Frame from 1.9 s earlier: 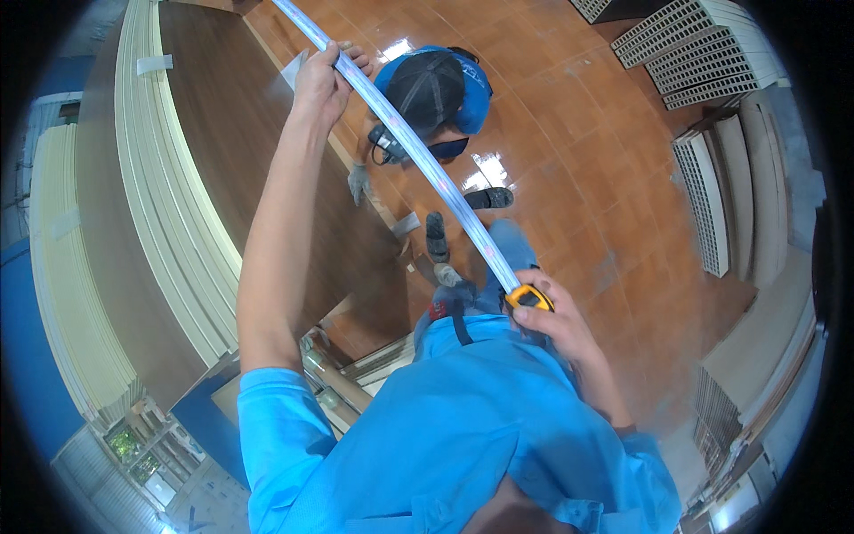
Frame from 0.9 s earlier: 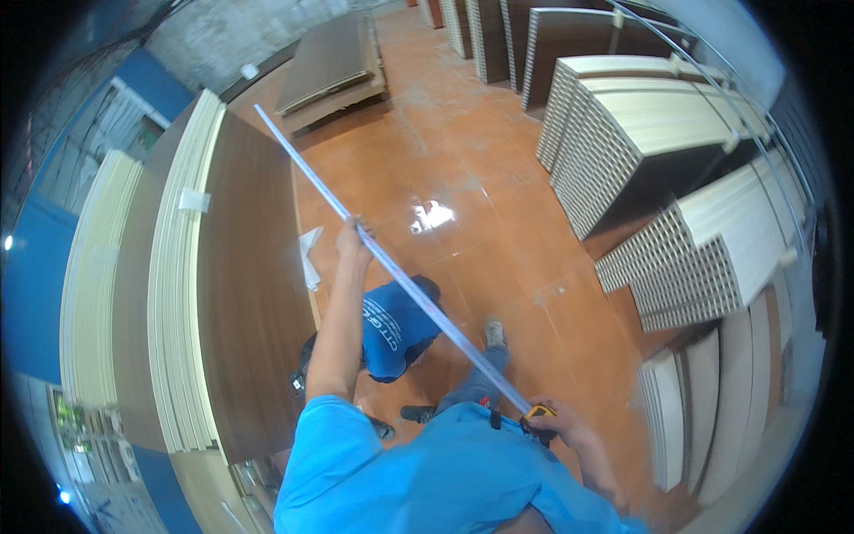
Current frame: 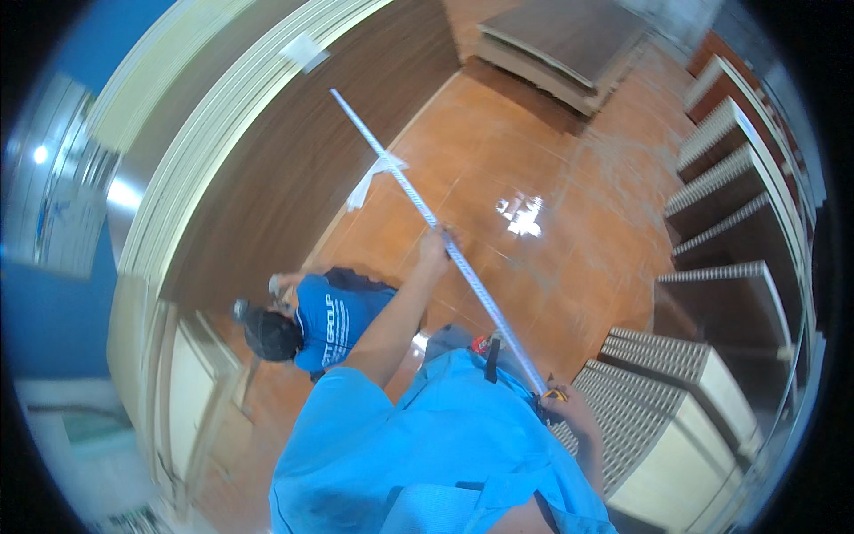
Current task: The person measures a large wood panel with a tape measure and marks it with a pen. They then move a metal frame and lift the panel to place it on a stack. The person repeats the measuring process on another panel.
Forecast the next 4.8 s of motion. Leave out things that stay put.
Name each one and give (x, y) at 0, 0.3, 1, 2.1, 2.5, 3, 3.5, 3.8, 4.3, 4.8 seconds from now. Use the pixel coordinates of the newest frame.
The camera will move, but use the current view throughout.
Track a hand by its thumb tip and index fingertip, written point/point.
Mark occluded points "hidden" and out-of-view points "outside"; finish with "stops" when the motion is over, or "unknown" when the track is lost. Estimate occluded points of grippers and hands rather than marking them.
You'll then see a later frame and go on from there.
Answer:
yellow and black tape measure: (554, 399) (591, 309) (593, 188) (522, 46) (502, 34) outside (478, 4) (490, 10) (474, 7) (505, 31)
left hand: (435, 220)/(447, 227) (436, 221)/(450, 221) (456, 169)/(467, 169) (463, 62)/(469, 68) (460, 60)/(465, 67) outside outside outside outside outside
right hand: (542, 401)/(543, 393) (581, 310)/(578, 310) (583, 183)/(580, 188) (518, 39)/(517, 45) (494, 29)/(497, 34) outside/(480, 1) (475, 5)/(479, 6) (484, 9)/(490, 11) (470, 7)/(475, 9) (498, 28)/(507, 35)

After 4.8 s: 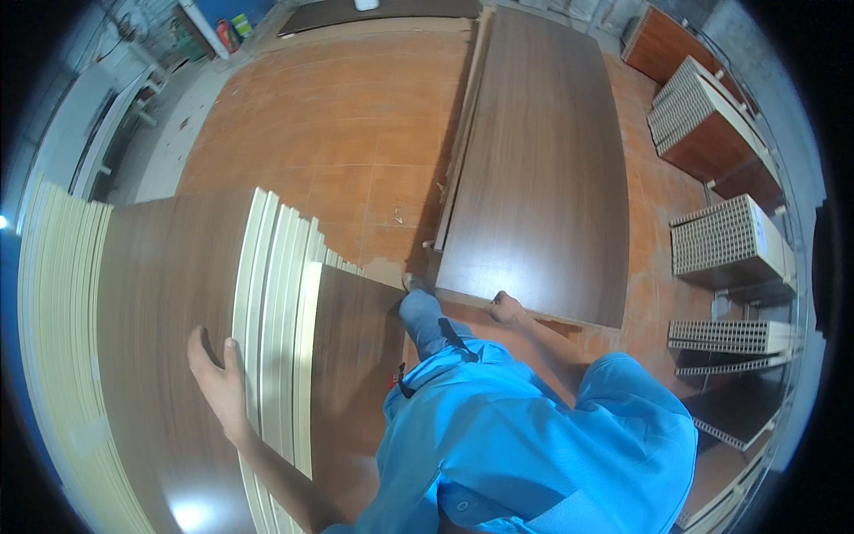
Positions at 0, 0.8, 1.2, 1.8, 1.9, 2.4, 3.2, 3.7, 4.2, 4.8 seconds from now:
yellow and black tape measure: (495, 304) (499, 313) (488, 300) (471, 296) (475, 299) (551, 429) (625, 422) (670, 375) (748, 255) (767, 216)
left hand: (227, 342)/(199, 328) (246, 296)/(220, 271) (248, 297)/(218, 273) (246, 287)/(215, 267) (242, 289)/(216, 269) (269, 261)/(253, 250) (575, 309)/(569, 314) (717, 270)/(712, 271) (746, 245)/(743, 258) (764, 220)/(766, 215)
right hand: (484, 309)/(497, 304) (485, 308)/(494, 309) (481, 301)/(493, 299) (468, 293)/(476, 297) (472, 300)/(481, 299) (551, 419)/(548, 425) (628, 413)/(622, 416) (674, 367)/(668, 372) (750, 253)/(745, 253) (749, 233)/(748, 240)

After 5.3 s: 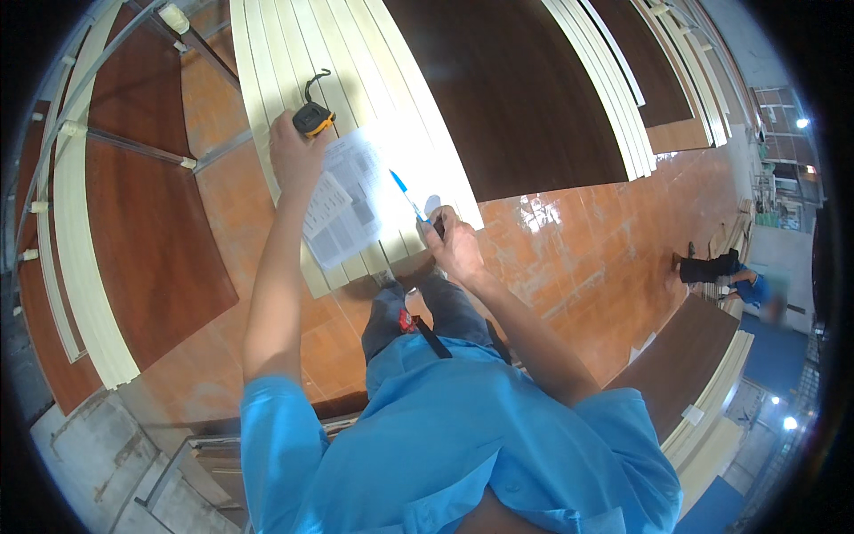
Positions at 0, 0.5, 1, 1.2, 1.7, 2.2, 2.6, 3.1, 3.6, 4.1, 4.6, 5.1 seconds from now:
left hand: (322, 130)/(290, 111) (311, 196)/(277, 184) stops
right hand: (425, 225)/(437, 222) (424, 210)/(435, 203) (421, 212)/(426, 196) (417, 215)/(419, 199) (415, 215)/(418, 198) (417, 217)/(419, 198) (422, 210)/(430, 194) (423, 209)/(431, 193) (419, 214)/(420, 196) (416, 213)/(419, 195) (417, 214)/(420, 196) (424, 207)/(432, 191)

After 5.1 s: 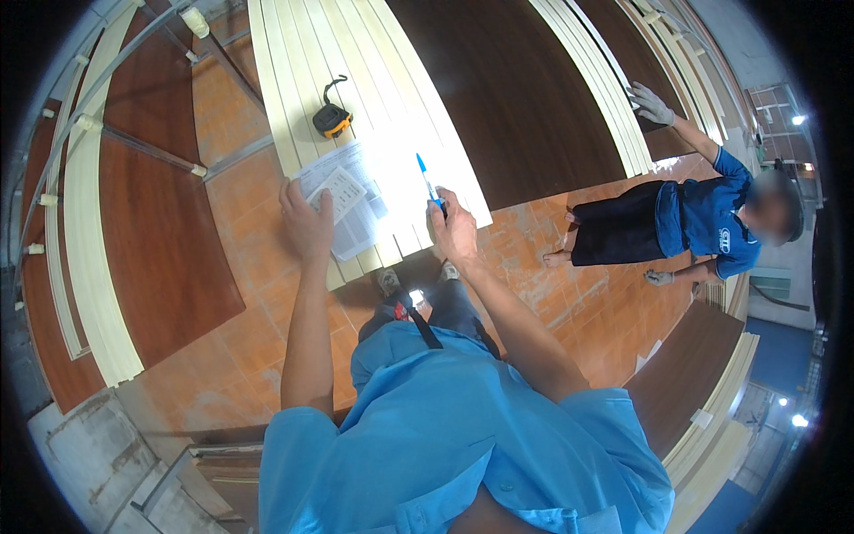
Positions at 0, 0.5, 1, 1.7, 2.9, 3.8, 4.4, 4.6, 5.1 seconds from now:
blue and white pen: (428, 182) (430, 181) (430, 182) (430, 181) (425, 182) (431, 181) (392, 175) (392, 175) (392, 167)
left hand: (326, 191)/(296, 180) (326, 192)/(296, 181) (325, 192)/(296, 181) (326, 191)/(297, 180) (326, 192)/(297, 181) (325, 192)/(296, 180) (325, 192)/(296, 181) (324, 194)/(295, 182) (399, 195)/(390, 181)
right hand: (434, 205)/(442, 190) (435, 205)/(442, 192) (435, 206)/(442, 193) (435, 205)/(443, 192) (434, 206)/(439, 191) (435, 204)/(444, 191) (424, 218)/(433, 200) (443, 239)/(445, 226) (468, 302)/(469, 296)

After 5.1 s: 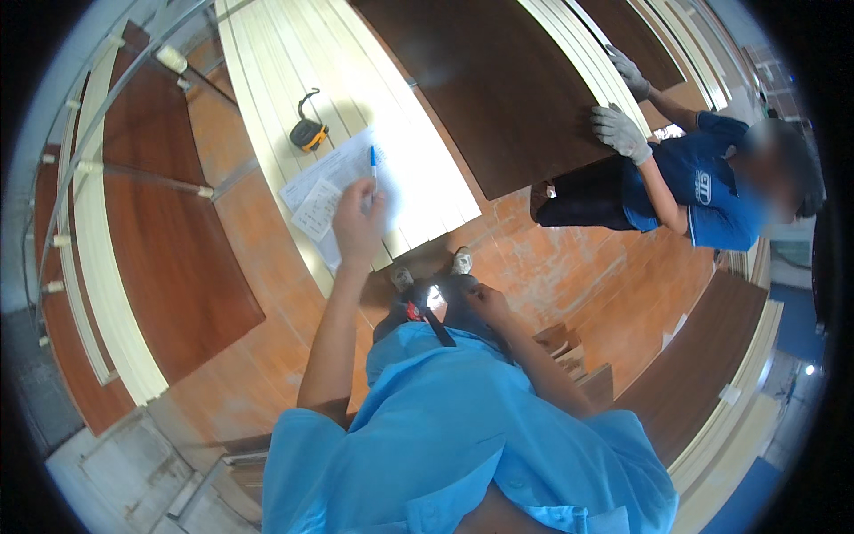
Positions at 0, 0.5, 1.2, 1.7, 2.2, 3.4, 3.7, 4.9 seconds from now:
left hand: (381, 198)/(371, 186) (480, 310)/(478, 304) (566, 256)/(560, 253) (673, 303)/(670, 301) (668, 355)/(665, 351) outside outside outside
right hand: (473, 295)/(474, 288) (523, 331)/(516, 334) (572, 372)/(566, 369) (568, 384)/(564, 379) (609, 427)/(607, 423) (587, 453)/(586, 445) (564, 469)/(567, 460) outside/(457, 533)

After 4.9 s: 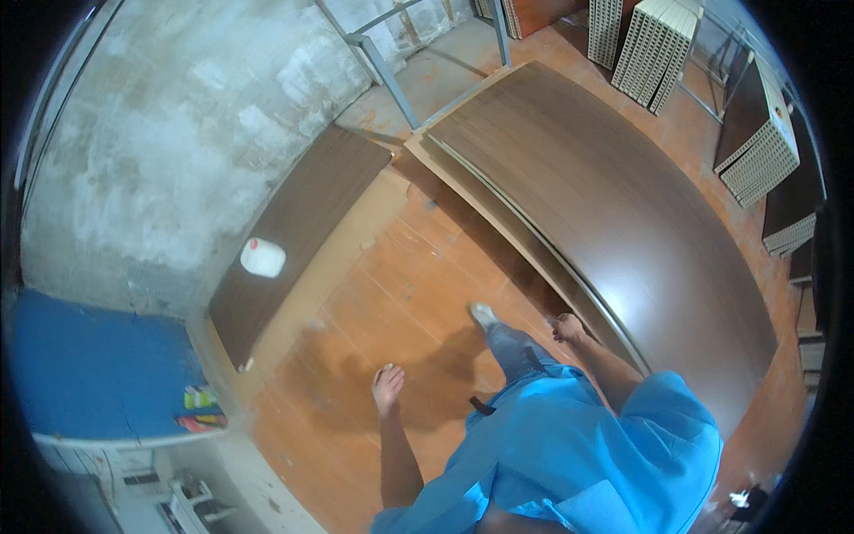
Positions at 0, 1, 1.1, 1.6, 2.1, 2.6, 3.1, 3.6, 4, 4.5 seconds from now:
grey metal-frame trolley loaded with wood panels: (594, 220) (594, 220) (594, 220) (473, 75) (427, 59) (430, 64) (448, 68) (460, 78) (457, 70) (493, 80)
left hand: (386, 369)/(392, 370) (305, 122)/(308, 123) (312, 81)/(316, 83) (379, 11)/(384, 14) (451, 3)/(445, 8) (447, 5)/(440, 9) outside outside (470, 8)/(459, 9) (462, 15)/(452, 17)
right hand: (552, 323)/(551, 326) (367, 108)/(375, 110) (358, 84)/(367, 82) (345, 44)/(362, 40) (361, 35)/(365, 40) (374, 36)/(369, 40) (375, 43)/(370, 46) (384, 49)/(378, 52) (347, 75)/(352, 81) (351, 85)/(352, 88)

